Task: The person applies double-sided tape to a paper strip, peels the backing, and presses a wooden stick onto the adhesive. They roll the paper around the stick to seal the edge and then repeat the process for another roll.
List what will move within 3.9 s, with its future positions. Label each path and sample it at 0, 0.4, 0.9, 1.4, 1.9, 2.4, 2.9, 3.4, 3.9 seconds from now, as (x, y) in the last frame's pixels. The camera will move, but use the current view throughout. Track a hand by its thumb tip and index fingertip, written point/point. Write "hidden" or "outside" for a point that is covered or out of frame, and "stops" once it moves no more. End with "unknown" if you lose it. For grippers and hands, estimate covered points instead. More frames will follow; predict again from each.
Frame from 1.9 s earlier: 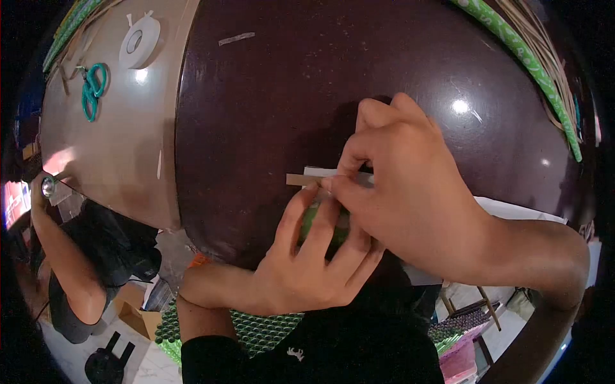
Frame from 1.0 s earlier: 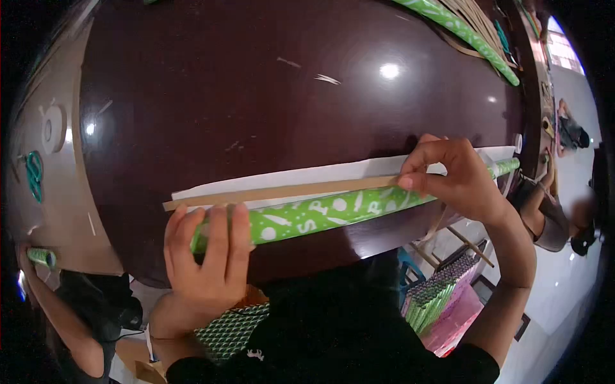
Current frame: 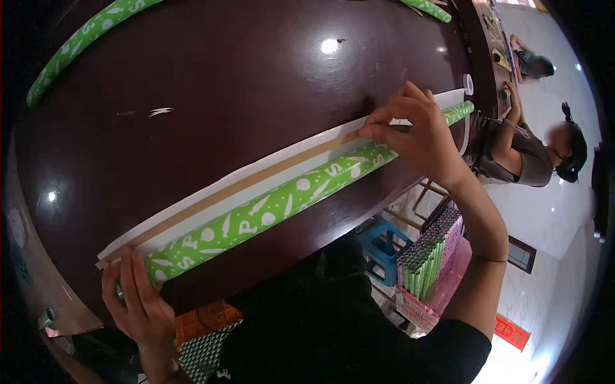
green patterned wrapping paper roll: (341, 173) (327, 179) (333, 175) (333, 173) (347, 161) (366, 167) (374, 162) (362, 164) (400, 147)
long flat brown stick: (332, 145) (314, 148) (323, 146) (337, 140) (349, 135) (361, 140) (370, 136) (357, 137) (399, 131)
white tape backing strip: (466, 139) (461, 143) (457, 152) (461, 148) (472, 156) (486, 163) (487, 162) (489, 163) (490, 152)
left hand: (132, 280)/(130, 253) (137, 274)/(133, 252) (137, 279)/(132, 252) (134, 278)/(130, 252) (138, 275)/(135, 249) (162, 284)/(138, 255) (276, 231)/(266, 187) (341, 202)/(340, 157) (372, 166)/(398, 127)
right hand: (367, 134)/(368, 128) (363, 132)/(369, 127) (361, 132)/(366, 127) (358, 132)/(368, 126) (391, 119)/(399, 110) (406, 158)/(410, 132) (408, 159)/(411, 132) (408, 157)/(411, 130) (417, 162)/(419, 134)

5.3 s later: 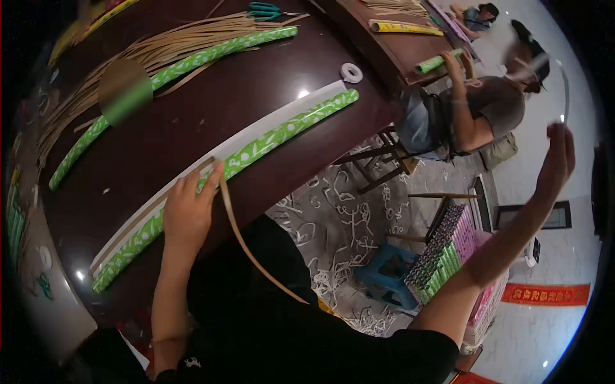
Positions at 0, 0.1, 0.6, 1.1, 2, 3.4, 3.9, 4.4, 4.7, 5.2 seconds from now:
green patterned wrapping paper roll: (233, 165) (229, 166) (180, 195) (199, 188) (234, 176) (243, 174) (245, 173) (229, 172) (227, 171) (212, 180)
long flat brown stick: (217, 163) (216, 162) (179, 185) (196, 170) (235, 138) (239, 145) (240, 144) (220, 158) (220, 158) (203, 165)
white tape backing strip: (565, 91) (492, 131) hidden hidden hidden hidden hidden hidden hidden hidden
left hand: (208, 188)/(222, 164) (208, 191)/(220, 164) (216, 189)/(221, 159) (206, 194)/(212, 159) (204, 201)/(203, 175) (207, 191)/(206, 167) (207, 197)/(204, 176) (206, 195)/(206, 167) (209, 195)/(206, 168) (209, 195)/(203, 175)
right hand: (559, 127)/(552, 121) (489, 181)/(485, 185) (267, 201)/(272, 177) (232, 192)/(226, 173) (373, 76)/(369, 76) (343, 91)/(344, 87) (341, 90)/(349, 88) (313, 99)/(335, 89) (313, 103)/(331, 84) (293, 94)/(281, 76)

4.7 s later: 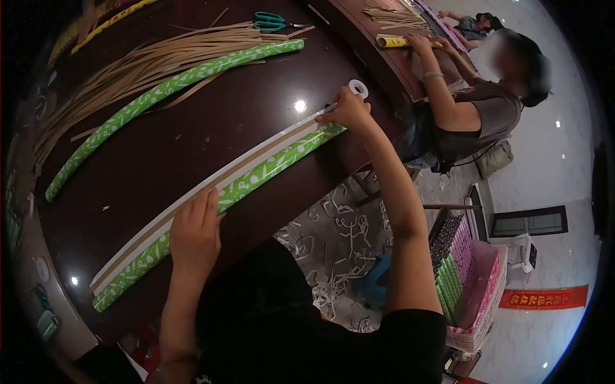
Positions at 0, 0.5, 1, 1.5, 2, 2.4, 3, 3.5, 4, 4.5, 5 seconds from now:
green patterned wrapping paper roll: (234, 191) (220, 201) (226, 198) (198, 212) (185, 217) (164, 236) (200, 226) (214, 220) stops
long flat brown stick: (226, 177) (211, 186) (211, 183) (188, 201) (177, 205) (158, 228) hidden hidden hidden hidden hidden
left hand: (216, 216)/(214, 188) (216, 216)/(211, 196) (223, 216)/(212, 191) (216, 220)/(212, 204) (217, 221)/(209, 209) (196, 247)/(188, 239) (180, 250)/(187, 220) (173, 250)/(201, 225) (175, 250)/(209, 228) (175, 249)/(205, 225) (177, 247)/(203, 226)
right hand: (320, 120)/(337, 101) (301, 112)/(289, 92) (281, 144)/(274, 132) (284, 142)/(283, 143) (296, 165)/(283, 147) (274, 186)/(256, 170) (253, 214)/(236, 203) (318, 186)/(307, 189) (293, 173)/(292, 181) (301, 181)/(292, 180) (358, 152)/(344, 157)

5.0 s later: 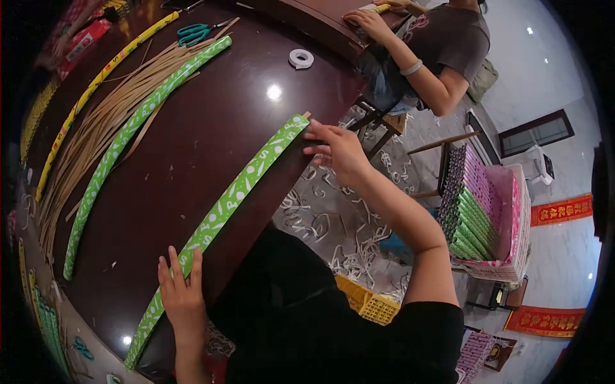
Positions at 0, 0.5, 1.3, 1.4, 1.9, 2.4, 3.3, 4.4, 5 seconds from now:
right hand: (314, 121)/(307, 131) (296, 126)/(299, 134) (307, 121)/(307, 125) (320, 114)/(321, 115) (293, 119)/(303, 106) (273, 191)/(229, 178) (246, 215)/(209, 226) (289, 199)/(252, 166) (317, 120)/(332, 86)

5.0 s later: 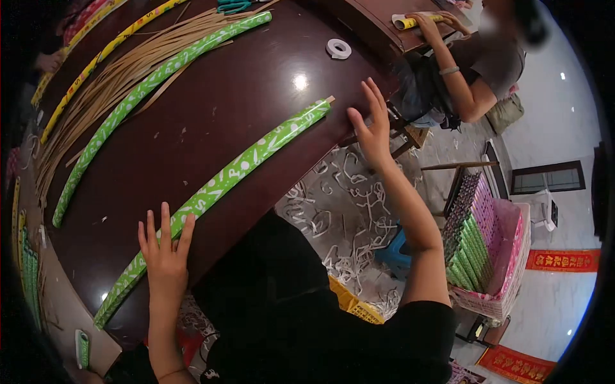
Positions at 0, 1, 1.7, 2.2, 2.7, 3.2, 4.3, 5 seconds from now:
green patterned wrapping paper roll: (204, 199) (203, 200) (186, 214) (190, 210) (202, 200) (189, 209) (187, 224) (189, 222)
left hand: (168, 241)/(189, 215) (169, 239)/(189, 213) (167, 246)/(168, 220) (171, 246)/(177, 221) (164, 249)/(175, 223) (166, 247)/(173, 220) (157, 276)/(154, 257) (154, 276)/(154, 257)
right hand: (345, 112)/(367, 81) (344, 99)/(375, 85) (246, 172)/(223, 146) (206, 272)/(189, 213) (301, 156)/(320, 100) (226, 194)/(200, 173) (185, 267)/(152, 253) (199, 234)/(173, 214)

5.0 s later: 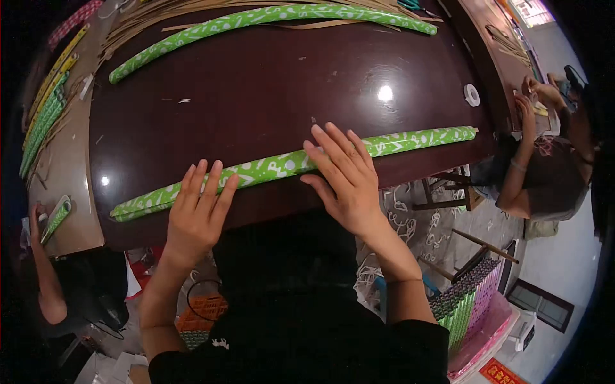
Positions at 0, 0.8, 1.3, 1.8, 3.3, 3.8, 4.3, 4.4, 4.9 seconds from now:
green patterned wrapping paper roll: (307, 160) (290, 165) (272, 170) (266, 172) (251, 176) (253, 177) (244, 180) (238, 180) (243, 178)
left hand: (215, 193)/(232, 173) (219, 194)/(234, 173) (185, 206)/(190, 185) (184, 209)/(194, 188) (195, 216)/(190, 188) (193, 214)/(190, 189) (191, 215)/(189, 190) (191, 214)/(191, 191) (178, 236)/(160, 209)
right hand: (307, 177)/(305, 143) (283, 187)/(266, 146) (295, 182)/(272, 149) (227, 202)/(204, 184) (220, 187)/(218, 174) (219, 187)/(222, 175) (231, 183)/(218, 170) (236, 183)/(217, 162) (244, 192)/(229, 170)

